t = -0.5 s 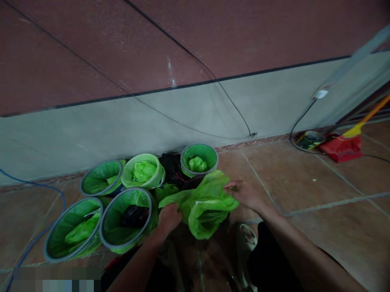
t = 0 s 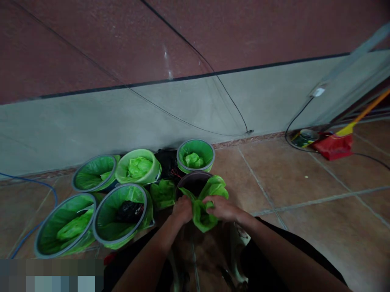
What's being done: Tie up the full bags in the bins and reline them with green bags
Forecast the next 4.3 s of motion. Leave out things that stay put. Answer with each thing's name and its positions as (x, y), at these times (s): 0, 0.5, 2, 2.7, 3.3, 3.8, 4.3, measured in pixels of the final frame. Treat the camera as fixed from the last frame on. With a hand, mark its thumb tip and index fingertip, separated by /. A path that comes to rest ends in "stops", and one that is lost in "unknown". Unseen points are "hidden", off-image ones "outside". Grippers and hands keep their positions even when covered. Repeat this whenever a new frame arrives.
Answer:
green plastic bin liner: (207, 203) (211, 204) (194, 199) (196, 203) (199, 198) (202, 203) (205, 202)
left hand: (192, 207)/(192, 203) (204, 212)/(208, 208) (173, 187)/(174, 188) (182, 190)/(190, 185) (170, 188)/(175, 182) (182, 186)/(186, 182) (184, 189)/(187, 187)
right hand: (208, 211)/(203, 204) (201, 197)/(197, 194) unknown

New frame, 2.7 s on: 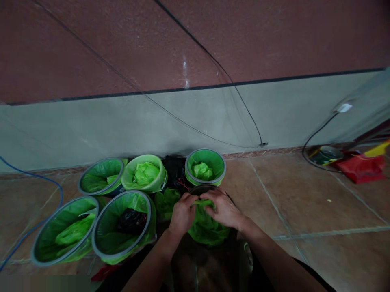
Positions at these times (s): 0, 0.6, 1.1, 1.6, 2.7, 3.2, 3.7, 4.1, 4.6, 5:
green plastic bin liner: (207, 224) (209, 217) (213, 224) (217, 223) (215, 235) (215, 225) (209, 225) (212, 229) (214, 227) (214, 225)
left hand: (192, 206)/(200, 201) (178, 202)/(184, 195) (192, 201)/(196, 197) (193, 204)/(197, 203) (191, 201)/(193, 200) (179, 203)/(181, 203) (175, 198)/(178, 198) (194, 197)/(196, 197) (187, 199)/(190, 199) (183, 195)/(184, 194)
right hand: (207, 208)/(199, 200) (231, 197)/(227, 197) (213, 214)/(210, 193) (216, 196)/(215, 197) (214, 212)/(212, 200) (232, 194)/(230, 199) unknown

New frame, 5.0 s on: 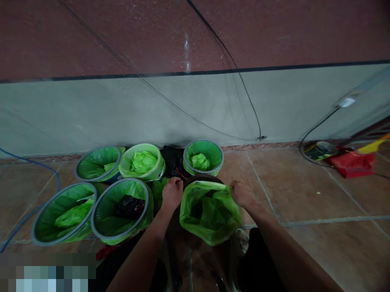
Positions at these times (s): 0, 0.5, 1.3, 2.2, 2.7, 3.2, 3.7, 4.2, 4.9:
green plastic bin liner: (209, 211) (211, 211) (210, 213) (206, 211) (207, 203) (212, 207) (212, 210) stops
left hand: (180, 182)/(181, 182) (188, 189)/(188, 190) (191, 189)/(193, 185) (182, 187)/(183, 184) (182, 190)/(184, 187) (168, 183)/(170, 181) (171, 187)/(173, 185) (194, 193)/(196, 182) (196, 184)/(199, 186)
right hand: (234, 189)/(232, 190) (233, 184)/(232, 185) (216, 182)/(213, 182) (224, 193)/(223, 181) (223, 182)/(219, 181) (238, 196)/(240, 197) (226, 187)/(224, 189) (223, 181)/(219, 181) (222, 180)/(221, 188)

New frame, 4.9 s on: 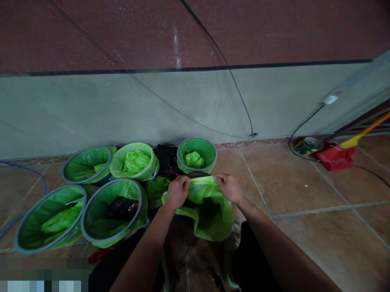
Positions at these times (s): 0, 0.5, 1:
left hand: (189, 182)/(191, 184) (193, 185)/(193, 183) (198, 191)/(193, 198)
right hand: (214, 177)/(214, 185) (209, 182)/(206, 178) (204, 182)/(203, 186)

